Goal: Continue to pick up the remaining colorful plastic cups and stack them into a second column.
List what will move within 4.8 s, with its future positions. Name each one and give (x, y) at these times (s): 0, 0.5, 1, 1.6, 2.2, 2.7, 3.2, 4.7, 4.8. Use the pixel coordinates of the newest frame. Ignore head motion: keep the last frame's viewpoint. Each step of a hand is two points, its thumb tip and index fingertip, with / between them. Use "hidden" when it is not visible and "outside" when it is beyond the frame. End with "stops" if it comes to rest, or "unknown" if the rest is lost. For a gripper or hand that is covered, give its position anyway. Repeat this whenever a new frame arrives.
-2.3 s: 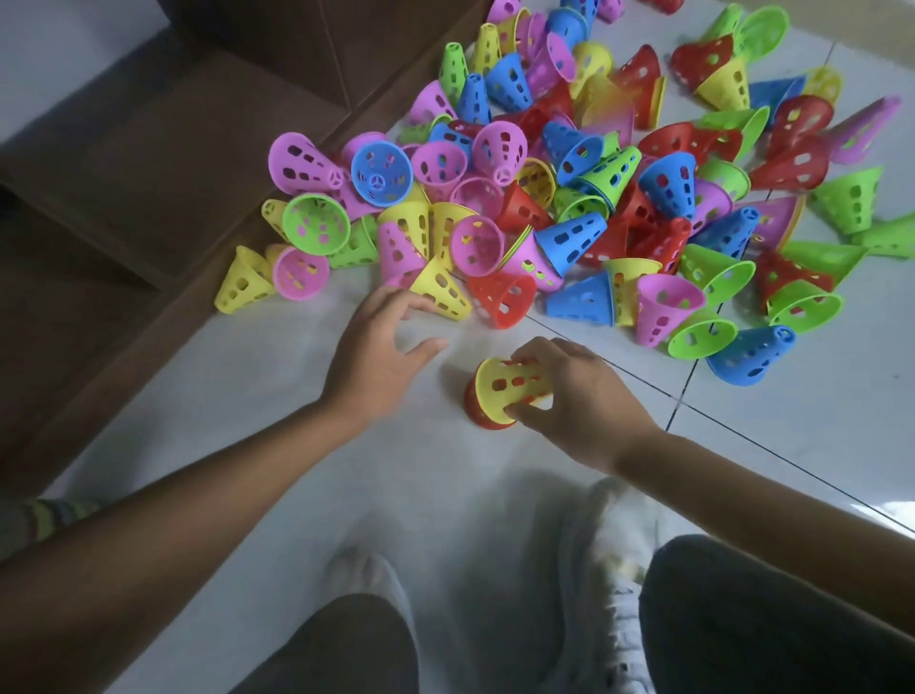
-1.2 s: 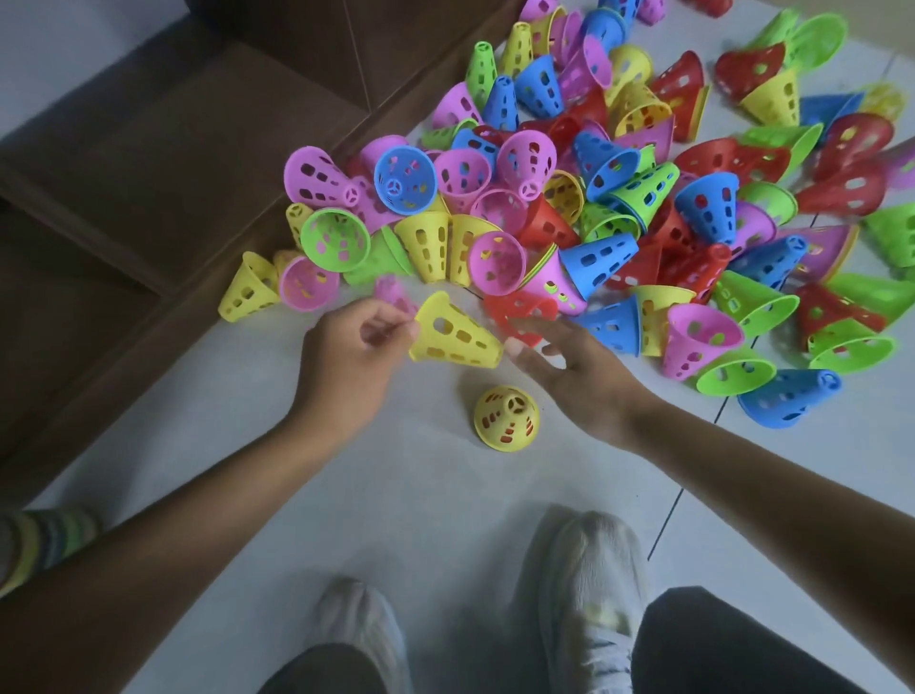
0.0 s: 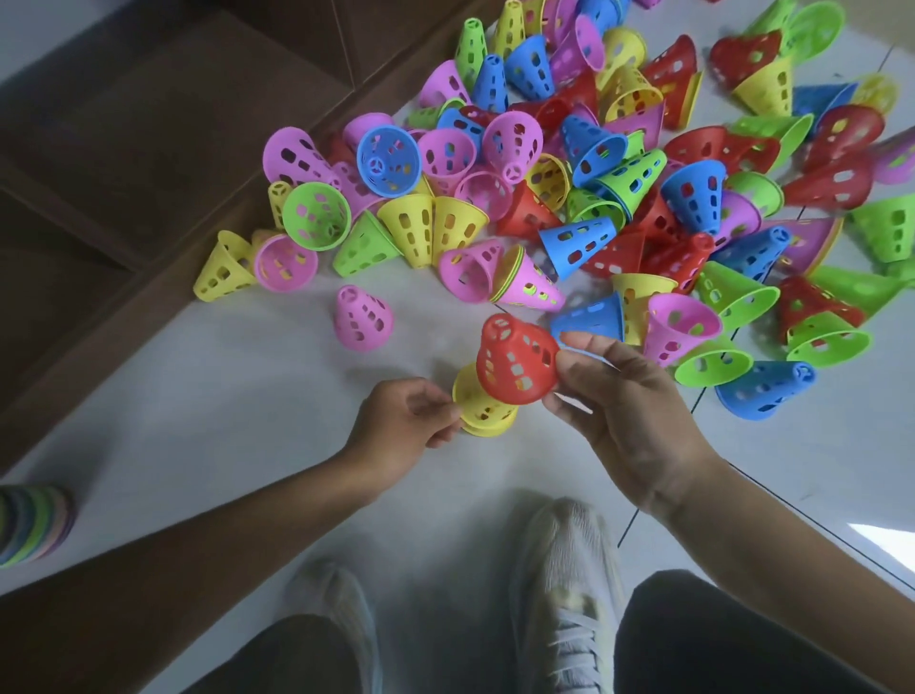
yellow perforated cup: (479, 399) (469, 426) hidden hidden hidden hidden hidden hidden hidden
red perforated cup: (515, 358) (485, 395) (484, 402) (483, 401) hidden hidden hidden hidden hidden
pink perforated cup: (362, 318) (362, 318) (365, 314) (429, 319) (498, 401) (478, 407) (478, 407) hidden hidden
blue perforated cup: (589, 321) (589, 321) (589, 321) (601, 319) (589, 335) (560, 324) (473, 379) (475, 406) (475, 406)
green perforated cup: (366, 246) (366, 246) (366, 246) (366, 246) (366, 246) (366, 246) (370, 241) (450, 341) (462, 354)
left hand: (451, 411)/(449, 416) (399, 352)/(383, 362) (375, 320)/(363, 278) (434, 314)/(422, 278) (500, 417)/(499, 373) (470, 382)/(459, 352) (367, 264)/(371, 232) (409, 335)/(410, 323) (418, 348)/(417, 340)
right hand: (562, 361)/(556, 344) (523, 397)/(518, 382) (528, 408)/(519, 396) (601, 351)/(620, 332) (627, 327)/(620, 333) (607, 321)/(595, 333) (519, 374)/(505, 383) (544, 301)/(525, 278) (546, 305)/(542, 286)

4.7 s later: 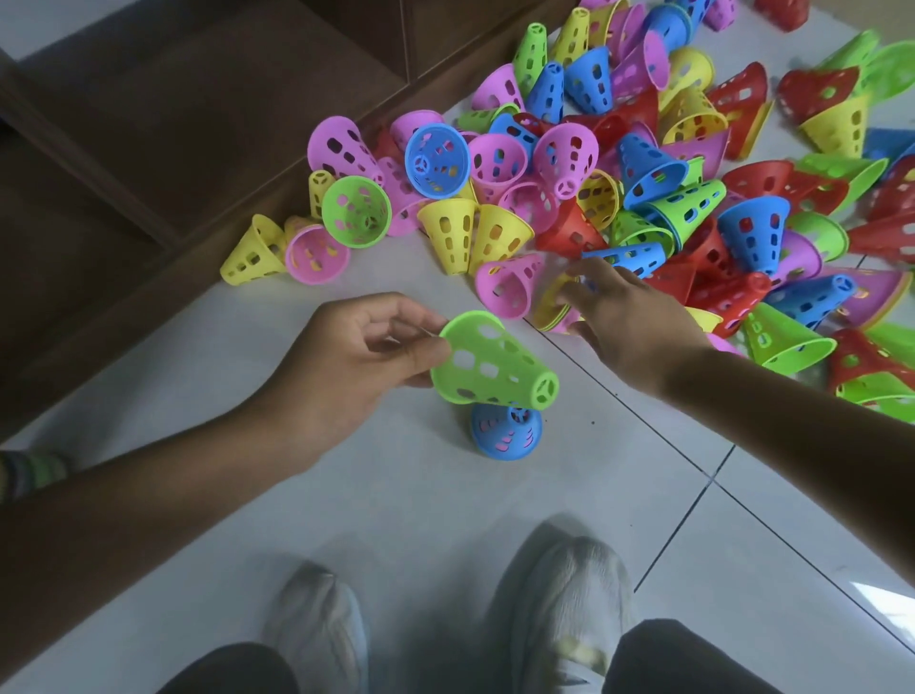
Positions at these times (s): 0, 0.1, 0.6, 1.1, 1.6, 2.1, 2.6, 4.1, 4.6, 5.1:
green perforated cup: (492, 363) (504, 380) (522, 424) (495, 428) hidden hidden hidden hidden hidden hidden
pink cup with green cup nested inside: (558, 306) (566, 312) (595, 326) (546, 413) (515, 420) (512, 420) (512, 420) hidden hidden hidden
pink perforated cup: (509, 285) (509, 285) (509, 285) (509, 285) (509, 285) (563, 307) (567, 320) (487, 433) hidden hidden
pink perforated cup: (725, 345) (725, 345) (725, 345) (725, 345) (725, 345) (725, 345) (732, 371) (558, 398) (526, 404) (524, 409)
left hand: (444, 348)/(445, 335) (452, 364)/(450, 354) (470, 413)/(473, 408) (486, 411)/(463, 408) (546, 305)/(548, 286) (533, 291)/(545, 293) (518, 312)/(517, 301) (447, 289)/(448, 286) (431, 236)/(437, 212) (443, 221)/(438, 210)
right hand: (581, 324)/(565, 298) (583, 329)/(581, 308) (634, 311)/(633, 322) (599, 400)/(576, 413) (559, 415)/(542, 426) (604, 415)/(590, 408) (731, 387)/(737, 350) (557, 407)/(541, 401) (548, 416)/(538, 419) (592, 316)/(607, 285)

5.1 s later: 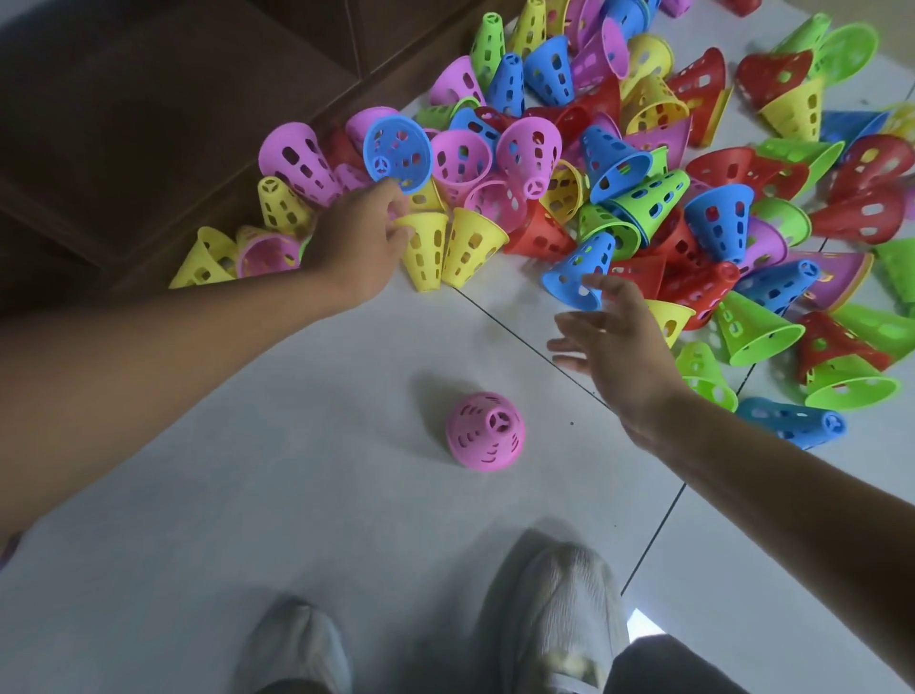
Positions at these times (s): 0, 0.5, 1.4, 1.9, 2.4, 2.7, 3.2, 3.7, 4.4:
yellow perforated cup: (422, 248) (447, 296) (492, 410) (479, 448) (455, 439) hidden hidden hidden hidden
blue perforated cup: (579, 272) (581, 274) (567, 288) (503, 404) (496, 430) (498, 438) stops
pink cup with green cup nested inside: (335, 239) (335, 239) (335, 239) (335, 239) (338, 254) (341, 254) (393, 307) (540, 337) (533, 418)
yellow perforated cup: (669, 319) (669, 319) (669, 319) (669, 319) (669, 319) (669, 319) (669, 319) (656, 335) (615, 319)
left hand: (405, 225)/(399, 214) (412, 278)/(406, 285) (444, 395)/(446, 407) (440, 418)/(437, 427) (354, 264)/(338, 224) (353, 246)/(342, 220) (374, 286)/(376, 286) (430, 329)/(434, 294) (459, 406)/(475, 369)
right hand: (564, 318)/(578, 284) (571, 304)/(602, 271) (618, 321)/(610, 294) (553, 396)/(536, 379) (538, 422)/(527, 409) (547, 419)/(537, 405) (627, 348)/(615, 342) (669, 337)/(671, 299) (659, 310)/(638, 311)

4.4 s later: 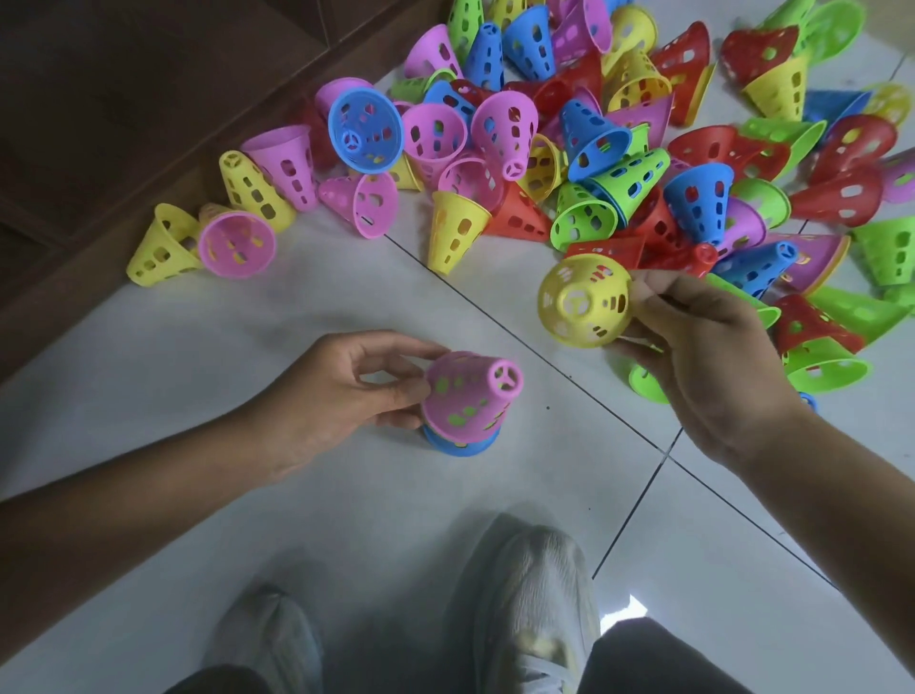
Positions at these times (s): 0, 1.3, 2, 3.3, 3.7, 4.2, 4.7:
yellow perforated cup: (585, 299) (462, 414) (462, 414) hidden hidden hidden hidden
yellow perforated cup: (455, 229) (461, 230) (444, 286) (440, 426) (426, 423) hidden hidden
green perforated cup: (646, 382) (646, 382) (688, 354) (481, 397) (469, 414) (460, 426) (460, 426)
yellow cup with pink cup nested inside: (234, 242) (234, 242) (234, 242) (234, 242) (234, 242) (232, 233) (297, 283)
left hand: (427, 389)/(445, 352) (454, 226)/(462, 192) (426, 257)/(414, 254) (432, 391)/(415, 385) (292, 266)/(276, 235) (273, 245)/(249, 210) (294, 291)/(300, 278)
right hand: (632, 291)/(610, 291) (537, 410)/(523, 404) (665, 360)/(684, 338) (541, 392)/(514, 370) (515, 404)/(500, 390) (541, 357)/(531, 340) (551, 231)/(585, 180)

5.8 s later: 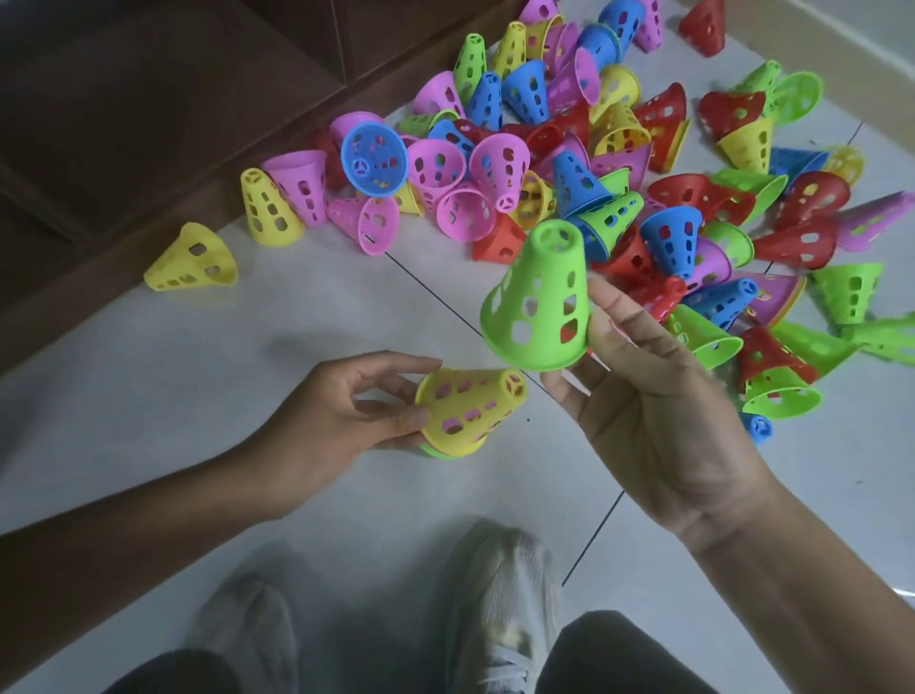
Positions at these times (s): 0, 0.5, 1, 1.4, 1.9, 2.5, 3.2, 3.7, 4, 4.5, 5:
yellow cup with pink cup nested inside: (467, 408) (430, 440) hidden hidden hidden hidden hidden hidden hidden hidden hidden
green perforated cup: (539, 301) (460, 402) (449, 420) (449, 420) (449, 420) (449, 420) hidden hidden hidden hidden hidden
yellow perforated cup: (193, 259) (193, 259) (201, 252) (197, 254) (328, 299) (455, 364) (428, 432) hidden hidden hidden hidden
red perforated cup: (571, 281) (571, 281) (571, 281) (494, 339) (519, 339) (558, 299) (468, 397) (451, 420) stops
left hand: (426, 417)/(436, 369) (350, 369)/(354, 357) (207, 279)/(207, 250) (197, 282)/(196, 283) (327, 266)/(319, 265) (407, 337)/(420, 350) (406, 407)/(401, 403) (315, 292)/(320, 286) (315, 250)/(320, 233) (338, 216)/(345, 170) (353, 186)/(357, 160)
right hand: (591, 322)/(565, 288) (504, 404)/(484, 380) (508, 388)/(499, 372) (493, 354)/(509, 317) (546, 353)/(541, 330) (602, 320)/(602, 303) (519, 410)/(505, 382) (509, 365)/(504, 351) (540, 285)/(537, 251) (543, 209)/(547, 180) (502, 156)/(513, 113)

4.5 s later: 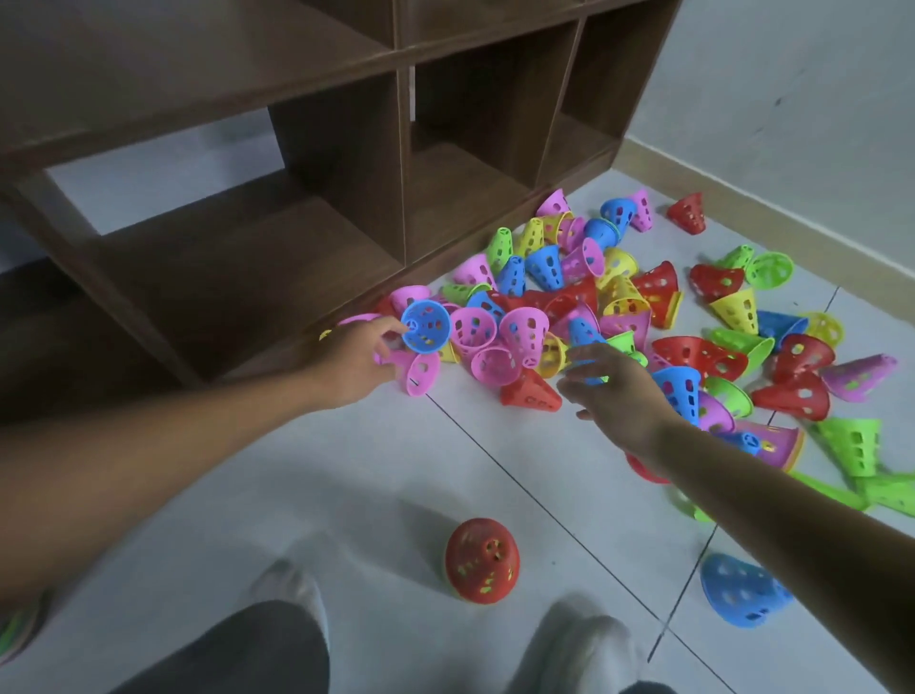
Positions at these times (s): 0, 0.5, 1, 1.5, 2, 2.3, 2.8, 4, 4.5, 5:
blue perforated cup: (425, 326) (430, 317) (447, 360) (488, 432) (499, 543) (481, 562) (460, 571) hidden hidden hidden
pink perforated cup: (523, 335) (524, 333) (525, 347) (562, 385) (591, 455) (531, 507) (509, 545) (483, 557) stops
pink perforated cup: (415, 372) (415, 372) (415, 372) (415, 372) (415, 372) (415, 372) (415, 372) (421, 395) (418, 455) (461, 470)
red perforated cup: (530, 392) (530, 392) (530, 392) (530, 392) (530, 392) (530, 392) (530, 392) (526, 391) (552, 452) (569, 426)
left hand: (395, 374)/(403, 338) (406, 345)/(411, 326) (445, 345)/(437, 342) (451, 410)/(460, 425) (461, 522)/(467, 530) (445, 542)/(442, 538) (439, 506)/(426, 499) (407, 411)/(408, 404) (420, 423)/(422, 423) (423, 452)/(436, 449)
right hand: (561, 379)/(564, 355) (527, 328)/(535, 294) (537, 335)/(540, 338) (600, 380)/(586, 383) (625, 466)/(601, 457) (570, 512)/(551, 514) (551, 540)/(534, 548) (535, 412)/(522, 371) (572, 434)/(568, 439) (608, 431)/(593, 441)

